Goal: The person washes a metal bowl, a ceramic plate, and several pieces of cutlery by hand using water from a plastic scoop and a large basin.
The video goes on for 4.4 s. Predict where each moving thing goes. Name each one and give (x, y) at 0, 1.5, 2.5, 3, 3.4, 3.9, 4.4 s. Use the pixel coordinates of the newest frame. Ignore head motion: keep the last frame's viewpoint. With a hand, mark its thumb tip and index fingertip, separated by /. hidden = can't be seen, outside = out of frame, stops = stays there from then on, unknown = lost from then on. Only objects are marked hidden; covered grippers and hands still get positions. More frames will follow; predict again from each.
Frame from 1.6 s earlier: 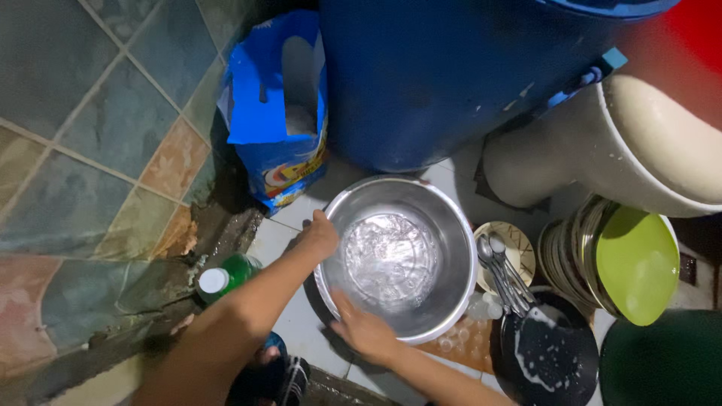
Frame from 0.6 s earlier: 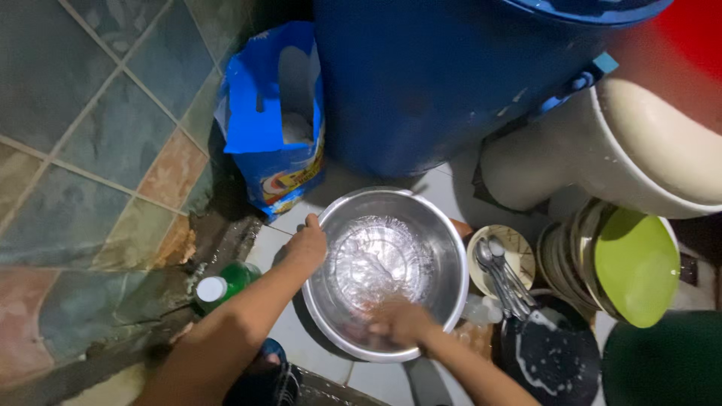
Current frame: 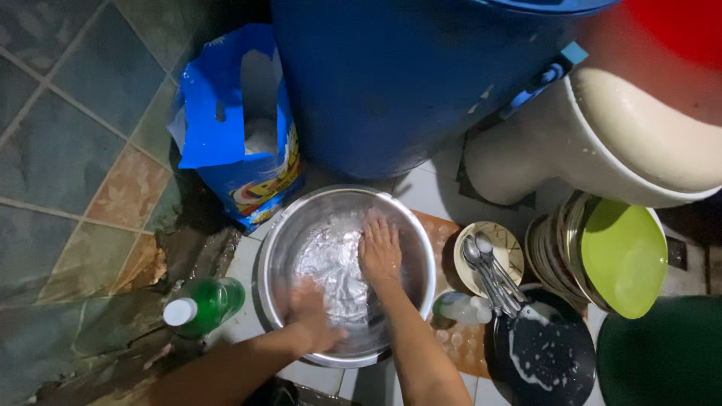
stainless steel bowl: (346, 276) (362, 271) (375, 281) (375, 279) (370, 286) (364, 288) (367, 283)
left hand: (343, 332)/(317, 290) (332, 225)/(346, 234) (310, 228)/(304, 223) (317, 233)/(303, 227) (303, 235)/(300, 230) (299, 239)/(295, 232) (297, 240)/(292, 234)
right hand: (361, 240)/(363, 214) (374, 227)/(357, 228) (389, 226)/(401, 200) (341, 253)/(353, 237) (364, 220)/(366, 200) (379, 256)/(398, 235) (389, 232)/(383, 202)

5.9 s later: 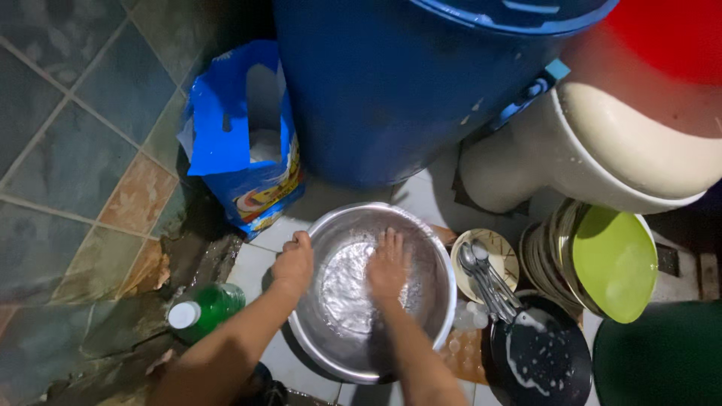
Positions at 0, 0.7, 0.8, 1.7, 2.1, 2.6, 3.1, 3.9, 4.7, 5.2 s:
stainless steel bowl: (371, 292) (365, 286) (366, 290) (360, 287) (354, 297) (343, 305) (359, 298) (361, 304) stops
left hand: (305, 254)/(293, 238) (301, 247)/(287, 234) (304, 249)/(290, 238) (306, 231)/(302, 219) (335, 210)/(328, 202) (341, 211)/(334, 211) (336, 239)/(330, 229) (529, 300)/(531, 271) (536, 306)/(525, 282) (502, 289)/(497, 273)
right hand: (370, 251)/(383, 229) (340, 325)/(320, 307) (364, 290)/(355, 288) (415, 322)/(407, 314) (472, 300)/(467, 293) (548, 314)/(539, 302) (629, 327)/(626, 319) outside outside outside

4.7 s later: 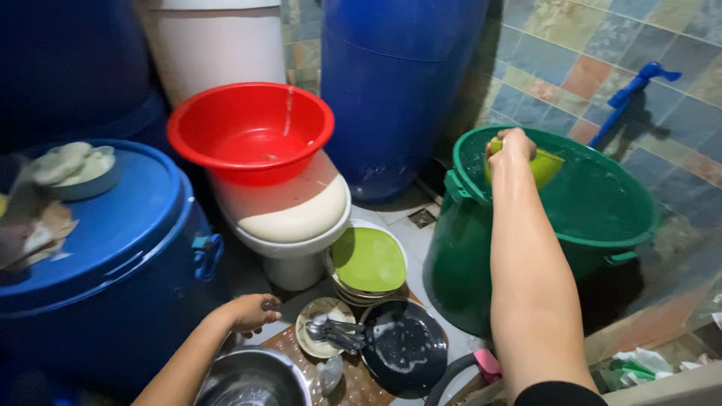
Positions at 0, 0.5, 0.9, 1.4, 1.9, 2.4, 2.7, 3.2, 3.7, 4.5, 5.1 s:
stainless steel bowl: (250, 383) (250, 383) (250, 383) (250, 383) (250, 383) (250, 383) outside (170, 396) outside (283, 377) (283, 377)
lime green plastic water scoop: (530, 165) (392, 123) (293, 180) (257, 223) (255, 236) (214, 278) (198, 291) (220, 280) (225, 279) (238, 306) (257, 287)
left hand: (279, 317)/(278, 306) (275, 320)/(275, 311) (272, 288)/(274, 293) (274, 271)/(272, 275) (254, 294)/(262, 290) (210, 355)/(208, 360) outside (179, 312)/(168, 303) (139, 375)/(135, 360) (252, 369)/(256, 349) (257, 334)/(252, 317)
right hand: (504, 133)/(505, 135) (413, 122)/(415, 120) (360, 189)/(358, 184) (330, 219)/(329, 212) (321, 223)/(319, 218) (300, 251)/(297, 248) (291, 261)/(286, 256) (304, 253)/(304, 248) (308, 255)/(305, 250) (302, 291)/(298, 280) (305, 297)/(295, 289)

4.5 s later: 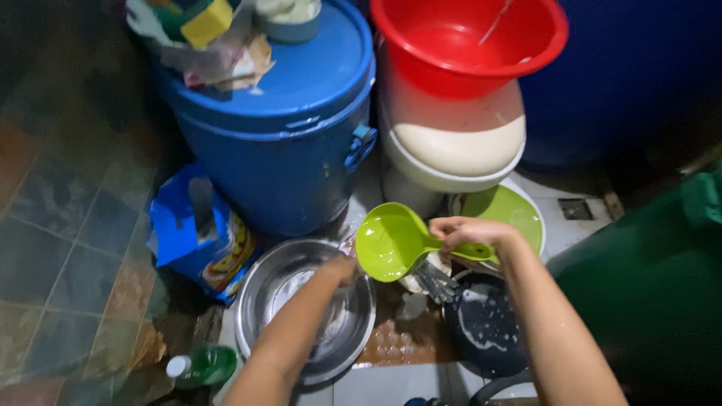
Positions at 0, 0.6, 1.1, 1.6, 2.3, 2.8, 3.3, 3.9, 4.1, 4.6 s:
lime green plastic water scoop: (395, 241) (413, 228) (613, 96) outside outside (649, 94) outside (710, 142) (710, 138) outside
red plastic basin: (468, 34) (468, 34) (468, 34) (476, 55) (480, 69) (462, 67) (523, 48) (453, 13) (467, 6) (519, 85)
left hand: (348, 282)/(356, 267) (367, 258)/(367, 239) (427, 169)/(435, 138) (476, 124)/(495, 90) (477, 144)/(475, 144) (485, 130)/(481, 125) (520, 50)/(521, 43) (447, 29)/(440, 13) (460, 30)/(455, 23) (509, 135)/(510, 136)
right hand: (444, 252)/(444, 238) (451, 262)/(441, 247) (653, 218)/(660, 177) outside outside (639, 143)/(636, 132) (708, 152)/(704, 151) (685, 156)/(683, 158) (687, 152)/(683, 153) (711, 165)/(708, 165)

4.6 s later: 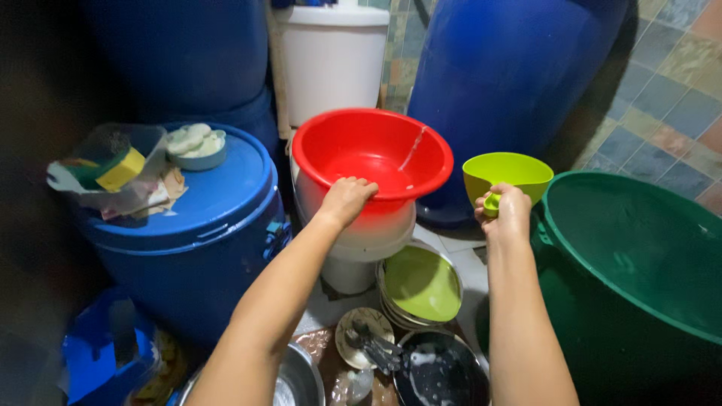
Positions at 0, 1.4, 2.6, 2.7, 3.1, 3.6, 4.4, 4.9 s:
lime green plastic water scoop: (507, 180) (373, 244) (452, 244) (501, 216) (634, 215) (590, 229) (498, 131) (342, 171)
red plastic basin: (372, 158) (357, 149) stops
left hand: (367, 194)/(370, 194) (234, 332)/(240, 320) (294, 337)/(300, 327) (309, 321)/(314, 310) (299, 330)/(304, 322) (262, 331)/(267, 323) (264, 344)/(271, 332) (261, 365)/(270, 358)
right hand: (494, 187)/(494, 187) (434, 251)/(420, 247) (514, 249)/(504, 239) (561, 233)/(562, 227) (595, 233)/(595, 233) (580, 226)/(577, 223) (488, 144)/(495, 142) (401, 216)/(390, 201)

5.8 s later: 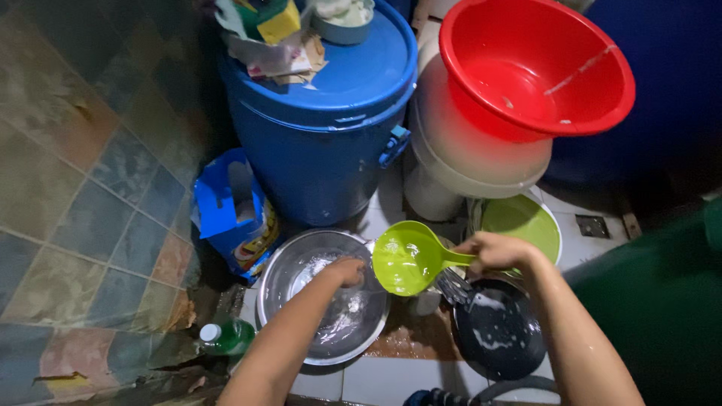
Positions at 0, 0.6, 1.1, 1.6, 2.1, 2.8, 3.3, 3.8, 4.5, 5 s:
lime green plastic water scoop: (411, 258) (395, 242) (468, 253) outside outside outside outside (516, 155) (409, 258) (382, 234)
left hand: (359, 279)/(363, 271) (364, 278)/(359, 264) (361, 273)/(365, 263) (405, 269)/(410, 258) (389, 273)/(395, 264) (365, 262)/(368, 255) (354, 267)/(358, 255) (336, 267)/(339, 262) (335, 283)/(355, 275) (331, 279)/(343, 271)
right hand: (473, 275)/(447, 257) (435, 271)/(425, 261) (545, 279)/(538, 284) outside outside outside outside (613, 225)/(592, 199) (463, 276)/(443, 258) (416, 273)/(409, 258)

